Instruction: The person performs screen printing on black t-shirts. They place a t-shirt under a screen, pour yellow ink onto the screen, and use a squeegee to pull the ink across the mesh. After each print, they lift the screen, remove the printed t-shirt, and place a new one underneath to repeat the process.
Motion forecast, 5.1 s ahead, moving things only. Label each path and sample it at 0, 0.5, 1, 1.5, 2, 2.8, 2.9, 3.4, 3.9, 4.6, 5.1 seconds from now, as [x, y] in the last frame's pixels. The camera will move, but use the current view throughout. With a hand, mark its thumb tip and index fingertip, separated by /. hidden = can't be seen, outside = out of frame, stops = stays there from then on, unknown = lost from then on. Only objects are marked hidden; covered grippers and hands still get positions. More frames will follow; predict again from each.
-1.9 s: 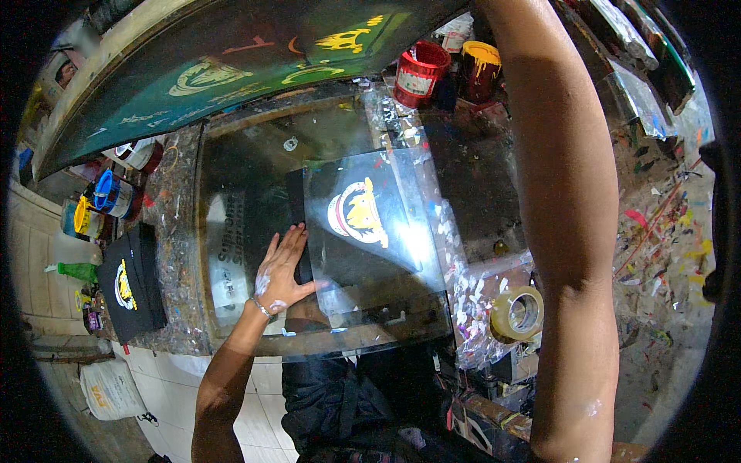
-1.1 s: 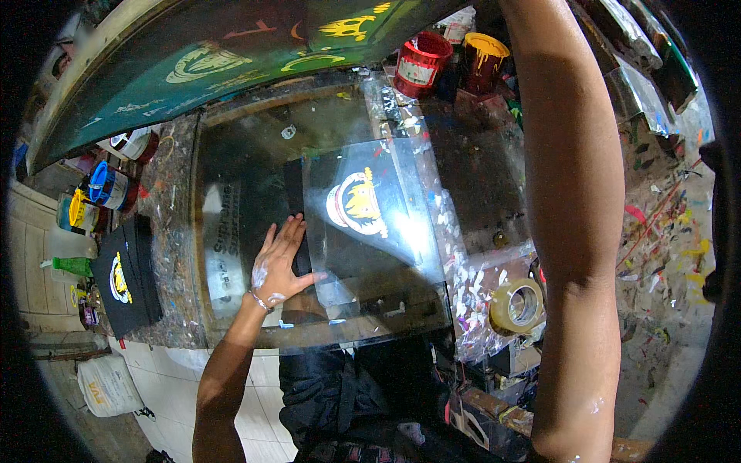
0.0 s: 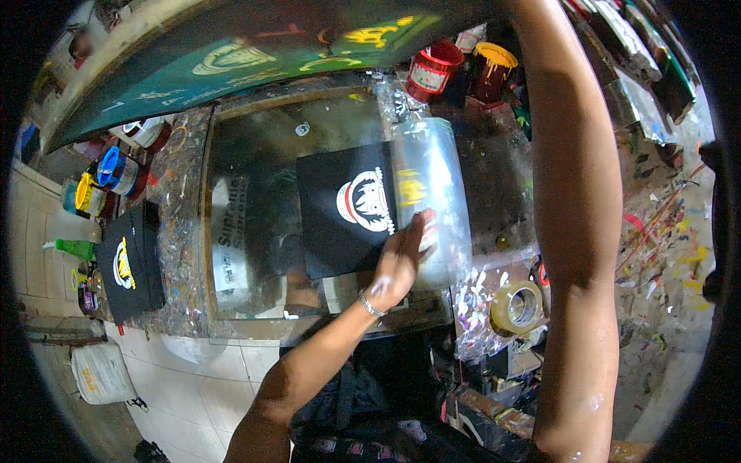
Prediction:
wooden screen printing frame: [261, 44] [287, 185] [290, 192] [294, 191] [294, 190] [258, 142] [254, 122] [273, 52] [248, 56] [227, 60] [261, 45]
small squeegee: hidden [375, 252] [374, 243] [359, 134] [374, 253] [388, 91] [381, 33] hidden hidden hidden hidden
clear plastic film with yellow print: [431, 203] [461, 187] [461, 187] [461, 187] [461, 187] [461, 187] [461, 187] [461, 187] [461, 187] [461, 187] [427, 194]
black fabric with cartoon print: [350, 210] [350, 210] [350, 210] [350, 210] [350, 210] [350, 210] [350, 210] [359, 200] [313, 251] [117, 280] [126, 274]
left hand: [414, 230]/[415, 211] [300, 294]/[289, 271] [313, 301]/[299, 283] [313, 303]/[302, 285] [311, 299]/[299, 283] [253, 211]/[230, 197] [352, 237]/[345, 224] [366, 264]/[367, 249] [271, 273]/[271, 271] [146, 293]/[131, 288] [433, 263]/[434, 231]
right hand: outside [381, 268]/[390, 241] [396, 237]/[387, 225] [378, 136]/[371, 127] [391, 256]/[390, 242] [343, 114]/[421, 94] [340, 48]/[412, 34] outside outside outside outside

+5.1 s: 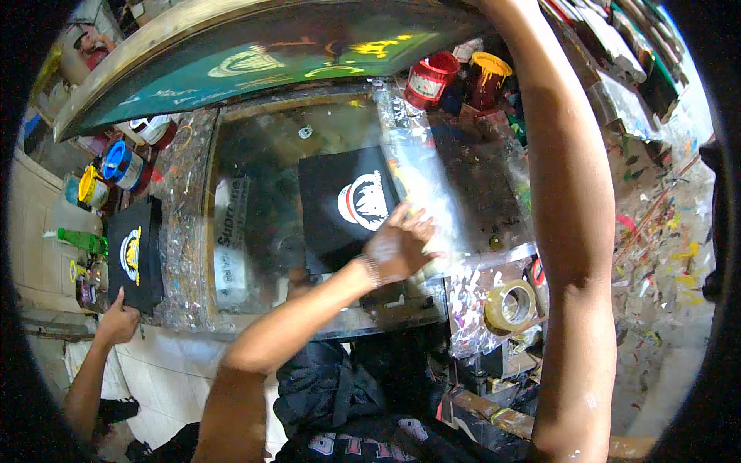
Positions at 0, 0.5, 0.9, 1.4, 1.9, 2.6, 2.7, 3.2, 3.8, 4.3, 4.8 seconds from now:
wooden screen printing frame: [276, 49] [287, 47] [279, 48] [285, 49] [285, 52] [286, 51] [286, 50] [284, 108] [292, 189] stops
small squeegee: hidden hidden hidden hidden hidden hidden hidden [378, 32] [374, 218] [362, 155] [368, 194]
clear plastic film with yellow print: [423, 197] [377, 226] stops
left hand: [428, 262]/[430, 231] [321, 266]/[304, 217] [321, 263]/[305, 214] [321, 266]/[304, 214] [320, 266]/[304, 213] [317, 268]/[303, 217] [319, 254]/[305, 216] [260, 169]/[193, 89] [315, 294]/[305, 276] stops
right hand: outside outside outside outside outside outside outside [344, 65]/[411, 46] [393, 223]/[387, 208] [379, 162]/[375, 145] [386, 199]/[379, 183]

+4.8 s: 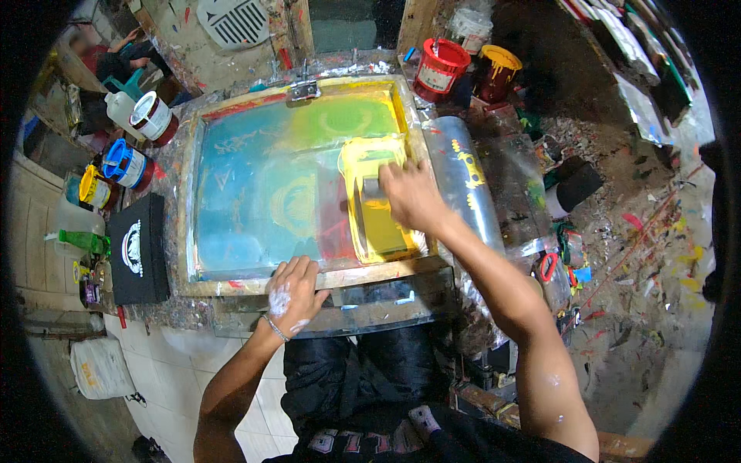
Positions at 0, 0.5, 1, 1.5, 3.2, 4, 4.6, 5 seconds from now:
wooden screen printing frame: [303, 185] [290, 178] [279, 54] [303, 57] [266, 48] [308, 36] [296, 40] [298, 40]
small squeegee: [377, 189] [391, 237] hidden hidden hidden hidden hidden hidden
clear plastic film with yellow print: [465, 183] [465, 183] [447, 192] [484, 189] [484, 189] [398, 219] stops
black fabric with cartoon print: [365, 201] [365, 201] [365, 201] [369, 200] [139, 256] stops
left hand: [323, 293]/[314, 275] [321, 279]/[305, 251] [459, 249]/[448, 218] [379, 257]/[377, 245] [397, 245]/[392, 217] [339, 248]/[320, 208] [347, 255]/[320, 212] [346, 255]/[320, 212]
right hand: [396, 193]/[389, 178] [380, 254]/[414, 230] outside/[455, 17] outside outside outside outside outside

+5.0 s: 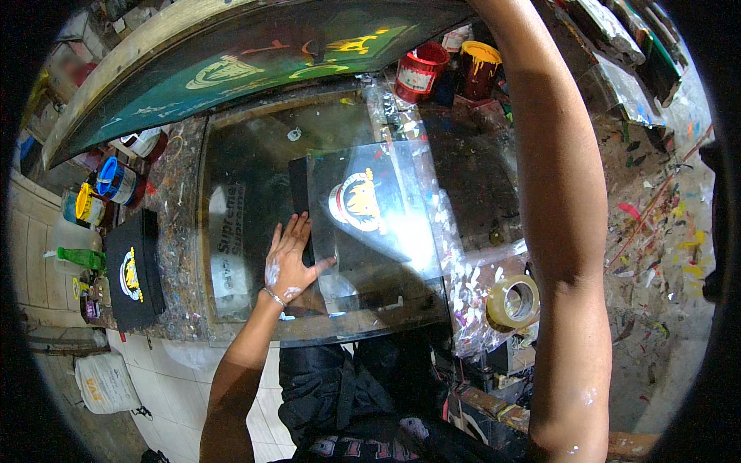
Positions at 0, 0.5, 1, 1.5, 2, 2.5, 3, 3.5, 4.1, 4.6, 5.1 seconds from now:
wooden screen printing frame: [257, 53] [258, 58] [259, 60] [259, 60] [258, 67] [284, 192] [284, 193] [288, 194] [272, 193] [237, 75] [250, 69]
small squeegee: hidden hidden hidden hidden hidden [367, 228] [367, 216] [352, 147] [371, 246] outside hidden
clear plastic film with yellow print: [375, 226] [374, 224] [373, 226] [373, 226] [450, 184] [450, 184] [450, 184] [450, 184] [450, 184] [427, 194] [477, 193]
left hand: [334, 262]/[306, 220] [323, 268]/[304, 222] [326, 270]/[304, 223] [320, 264]/[302, 223] [342, 202]/[280, 168] [311, 297]/[299, 279] [313, 301]/[301, 284] [313, 303]/[301, 284] [308, 291]/[288, 270] [441, 262]/[423, 230] [360, 264]/[360, 256]
right hand: outside outside outside outside outside/[407, 3] [380, 238]/[380, 214] [385, 213]/[379, 203] [368, 154]/[362, 141] [368, 260]/[390, 235] outside/[398, 10] outside

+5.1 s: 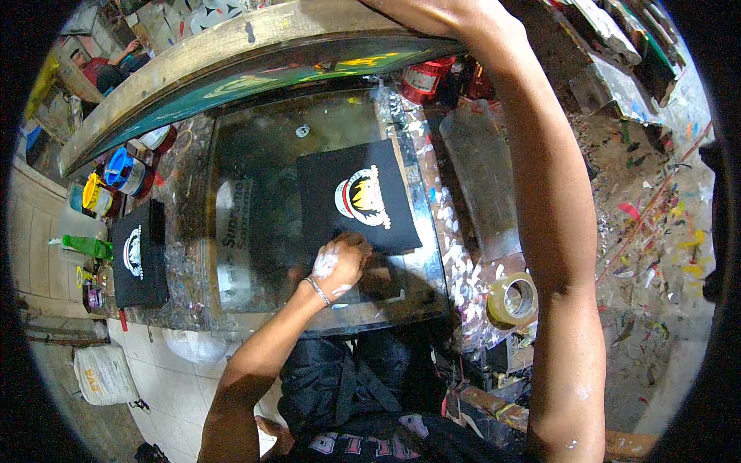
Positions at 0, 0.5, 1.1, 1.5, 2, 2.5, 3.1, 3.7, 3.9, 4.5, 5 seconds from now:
wooden screen printing frame: [266, 64] [249, 63] [232, 78] [236, 66] [269, 48] [265, 47] [267, 50] [265, 47] [260, 50] [288, 187] [292, 190]
clear plastic film with yellow print: [480, 185] [480, 185] [480, 185] [480, 185] [378, 218] [376, 217] [377, 218] [377, 216] [417, 185] [446, 179] [446, 179]
black fabric with cartoon print: [357, 200] [333, 224] [135, 261] [133, 271] [133, 271] hidden hidden hidden hidden hidden hidden
left hand: [364, 259]/[364, 251] [319, 265]/[317, 262] [136, 295]/[130, 290] [310, 250]/[299, 222] [329, 262]/[311, 214] [330, 265]/[311, 214] [330, 265]/[310, 214] [332, 239]/[326, 223] [416, 222]/[424, 215] [308, 289]/[296, 270] [312, 293]/[300, 276]
right hand: outside outside outside outside outside outside outside outside outside [384, 247]/[386, 225] [394, 238]/[386, 227]

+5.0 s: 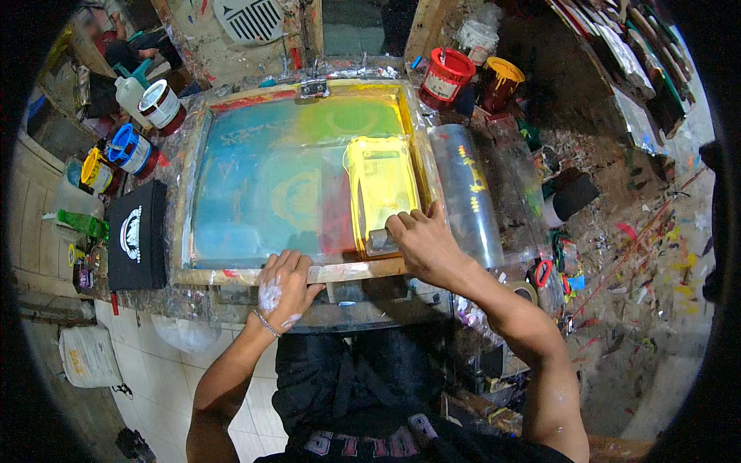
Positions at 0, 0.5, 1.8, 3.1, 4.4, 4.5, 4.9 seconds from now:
wooden screen printing frame: [306, 183] [310, 178] [310, 178] [313, 51] [247, 64] [260, 58] [297, 42]
small squeegee: [384, 240] [376, 143] [380, 244] hidden hidden hidden hidden
clear plastic film with yellow print: [468, 194] [468, 194] [468, 194] [468, 194] [468, 194] [468, 194] [431, 202]
black fabric with cartoon print: hidden hidden hidden [368, 199] [129, 252] stops
left hand: [317, 289]/[307, 270] [320, 290]/[310, 273] [317, 287]/[307, 270] [372, 261]/[374, 243] [175, 249]/[163, 234] [317, 260]/[306, 228] [420, 258]/[417, 241]
right hand: [406, 239]/[399, 227] [394, 146]/[390, 135] [398, 247]/[395, 235] outside outside outside outside

